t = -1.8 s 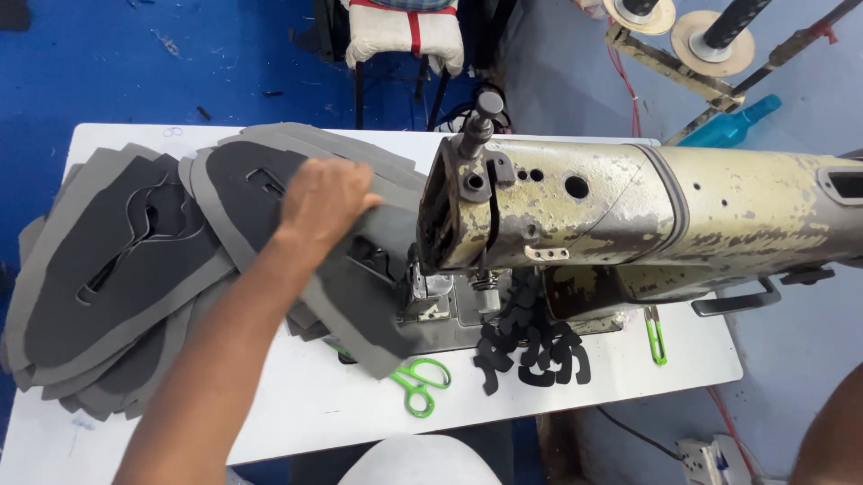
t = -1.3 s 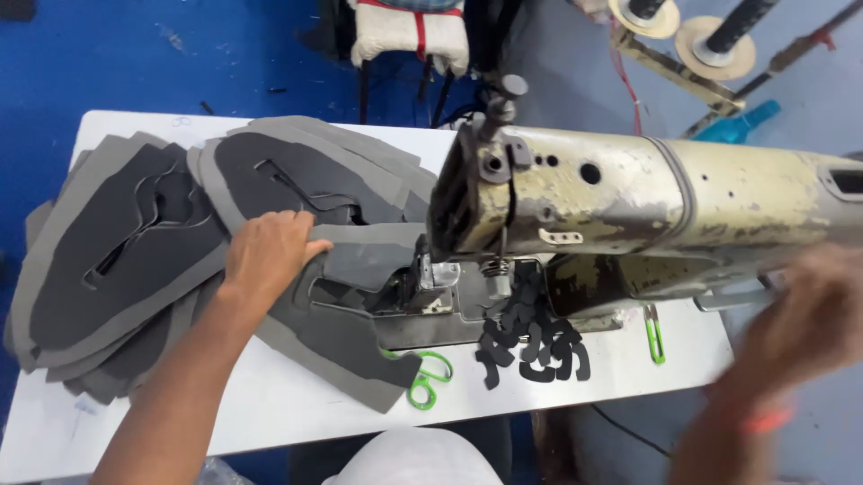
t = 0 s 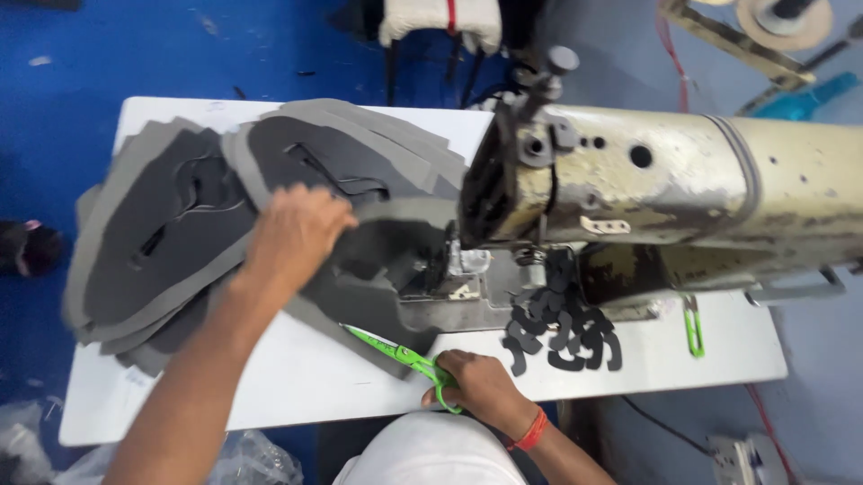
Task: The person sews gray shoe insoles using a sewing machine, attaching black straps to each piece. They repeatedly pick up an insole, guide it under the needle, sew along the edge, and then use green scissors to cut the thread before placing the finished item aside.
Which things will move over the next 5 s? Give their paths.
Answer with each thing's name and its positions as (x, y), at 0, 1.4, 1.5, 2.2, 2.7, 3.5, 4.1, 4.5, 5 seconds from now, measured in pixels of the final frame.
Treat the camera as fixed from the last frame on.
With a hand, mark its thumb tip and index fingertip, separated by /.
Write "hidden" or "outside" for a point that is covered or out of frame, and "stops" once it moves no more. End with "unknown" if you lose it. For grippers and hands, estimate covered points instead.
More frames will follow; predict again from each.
gray and black shoe piece: (371, 276) (350, 176) stops
gray and black shoe piece: (164, 226) (197, 230) (196, 224) (154, 250) (493, 342) (437, 280) (423, 271) stops
green scissors: (409, 360) (443, 363) stops
small black curved strap: hidden (523, 334) (526, 334) (517, 343) (535, 317) (569, 265) (461, 308) stops
left hand: (351, 224)/(341, 217) (166, 255)/(130, 241) (168, 254)/(133, 237) (118, 304)/(98, 283) (404, 384)/(412, 351) (424, 298)/(425, 282) (422, 306)/(426, 295) (440, 313)/(441, 294) (441, 310)/(444, 294)
right hand: (427, 405)/(442, 380) (530, 342)/(518, 311) (534, 343)/(521, 318) (522, 372)/(508, 361) (483, 369)/(482, 355) (570, 275)/(577, 258) (476, 320)/(473, 303) (472, 319)/(472, 303) (479, 320)/(491, 308)

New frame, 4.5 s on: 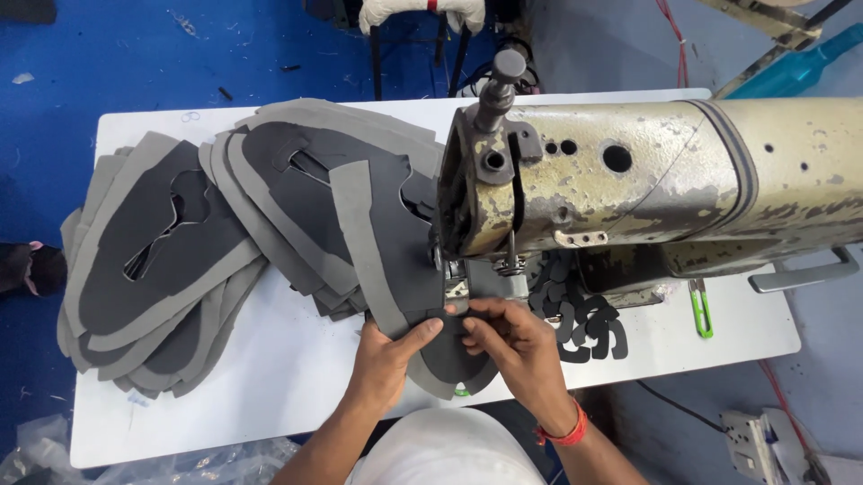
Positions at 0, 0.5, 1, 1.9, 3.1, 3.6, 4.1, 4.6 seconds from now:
gray and black shoe piece: (418, 276) (416, 275) (417, 276) (419, 277) (414, 248) (421, 249) (425, 280) (437, 277)
small black curved strap: (457, 322) (460, 322) (457, 324) (457, 321) (442, 280) (439, 281) hidden hidden
left hand: (438, 325)/(439, 304) (439, 321)/(442, 303) (435, 325)/(435, 308) (434, 322)/(433, 309) (429, 285)/(388, 247) (424, 279)/(383, 218) (428, 254)/(454, 196) (381, 233)/(392, 223)
right hand: (473, 327)/(472, 309) (481, 326)/(493, 313) (480, 323)/(491, 311) (481, 322)/(494, 313) (458, 288)/(457, 266) (453, 291)/(457, 275) (446, 289)/(456, 279) (452, 290)/(466, 268)

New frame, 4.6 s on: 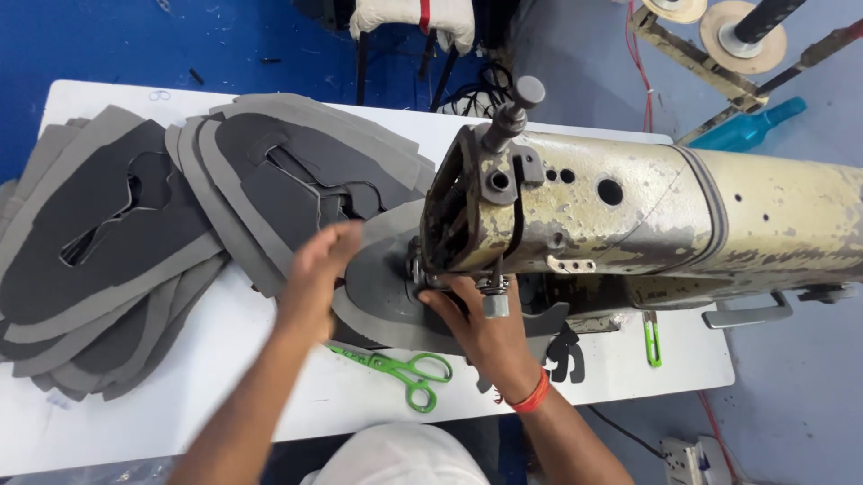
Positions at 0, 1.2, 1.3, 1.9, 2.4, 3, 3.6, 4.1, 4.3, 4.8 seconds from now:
gray and black shoe piece: (411, 286) (411, 287) (412, 287) (405, 298) (403, 290) (424, 292) (415, 275) (416, 279) (416, 275) (382, 296)
left hand: (358, 237)/(368, 228) (404, 299)/(401, 291) (403, 295)/(400, 282) (405, 261)/(405, 234) (403, 255)/(409, 233) (396, 267)/(391, 248) (397, 273)/(396, 267) (399, 276)/(400, 272) (347, 232)/(351, 226) (390, 439)/(367, 433)
right hand: (426, 300)/(441, 279) (435, 304)/(425, 281) (434, 303)/(425, 279) (422, 310)/(421, 283) (417, 316)/(422, 281) (462, 296)/(456, 278) (444, 289)/(437, 271) (443, 291)/(439, 274) (445, 288)/(441, 270) (441, 329)/(443, 327)

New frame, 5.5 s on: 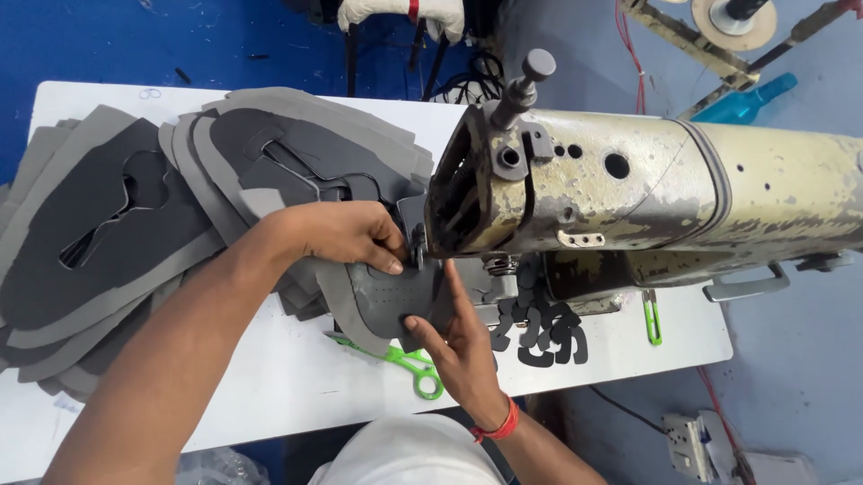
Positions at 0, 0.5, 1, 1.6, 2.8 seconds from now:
gray and black shoe piece: (388, 286) (381, 277) (389, 280) (385, 278) (419, 285)
left hand: (397, 273)/(389, 274) (399, 281)/(396, 271) (419, 289)/(402, 272) (418, 274)/(402, 270) (409, 277)/(409, 265)
right hand: (412, 321)/(449, 256) (444, 282)/(447, 259) (458, 255)/(459, 255) (433, 315)/(446, 268) (466, 249)/(476, 225)

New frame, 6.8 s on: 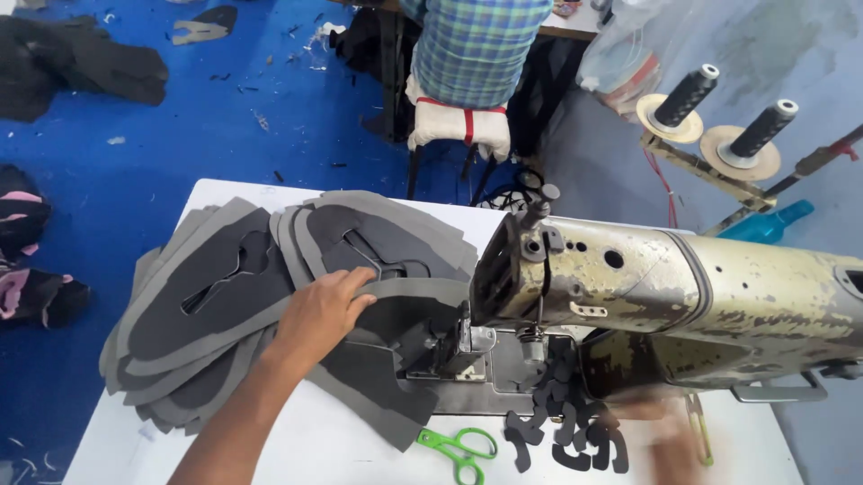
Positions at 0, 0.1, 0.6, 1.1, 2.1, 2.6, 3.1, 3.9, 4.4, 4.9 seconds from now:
gray and black shoe piece: (378, 344) (376, 351) (367, 356) (355, 355) (384, 269) stops
gray and black shoe piece: (213, 286) (213, 286) (213, 286) (213, 286) (213, 286) (213, 286) (210, 285) (167, 300) (395, 397) (430, 332)
green scissors: (442, 446) (442, 446) (480, 452) (392, 397) (413, 416) stops
small black curved strap: hidden hidden hidden hidden hidden (549, 402) (531, 410) (428, 450) hidden hidden
left hand: (373, 298)/(368, 273) (369, 304)/(367, 285) (341, 298)/(337, 285) (335, 304)/(334, 291) (343, 310)/(341, 301) (145, 283)/(128, 282) (179, 313)/(138, 294) (163, 291)/(124, 280) (350, 437)/(347, 408) (409, 319)/(406, 320)
right hand: outside/(534, 472) (482, 454)/(483, 437) outside/(509, 484) (398, 453)/(432, 428) (511, 421)/(516, 397) (550, 401)/(552, 378) (545, 413)/(545, 400) (438, 446)/(437, 429) (428, 461)/(429, 443) (511, 326)/(506, 323)

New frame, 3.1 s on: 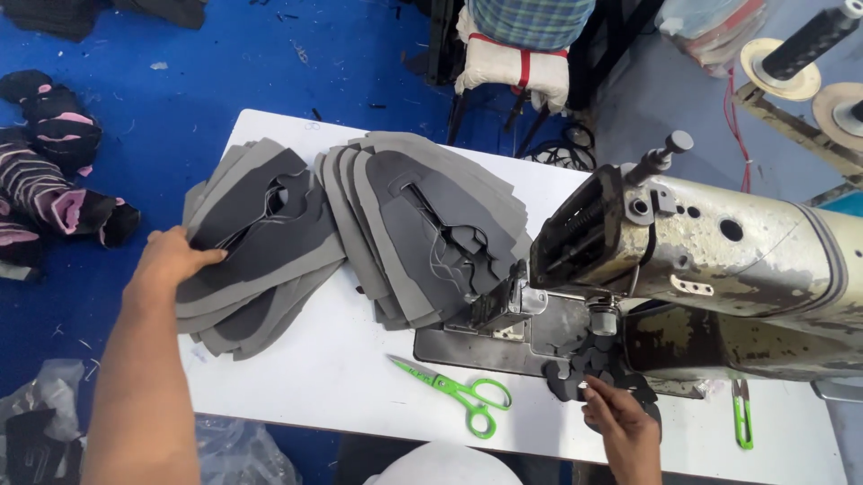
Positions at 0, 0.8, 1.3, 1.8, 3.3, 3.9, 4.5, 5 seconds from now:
gray and black shoe piece: (256, 232) (234, 242) (446, 364) (483, 301) (481, 302) (476, 296) stops
small black curved strap: (577, 389) (478, 419) hidden hidden (511, 341) (503, 337) stops
left hand: (225, 257)/(184, 235) (226, 233)/(186, 218) (406, 399)/(400, 369) (468, 286)/(461, 286) (489, 338)/(493, 323) (485, 339)/(483, 322) (482, 335)/(479, 316) (485, 335)/(479, 316)
right hand: (593, 394)/(592, 381) (489, 416)/(486, 399) (475, 429)/(475, 411) (571, 303)/(566, 299) (565, 338)/(578, 324) (525, 345)/(539, 331) stops

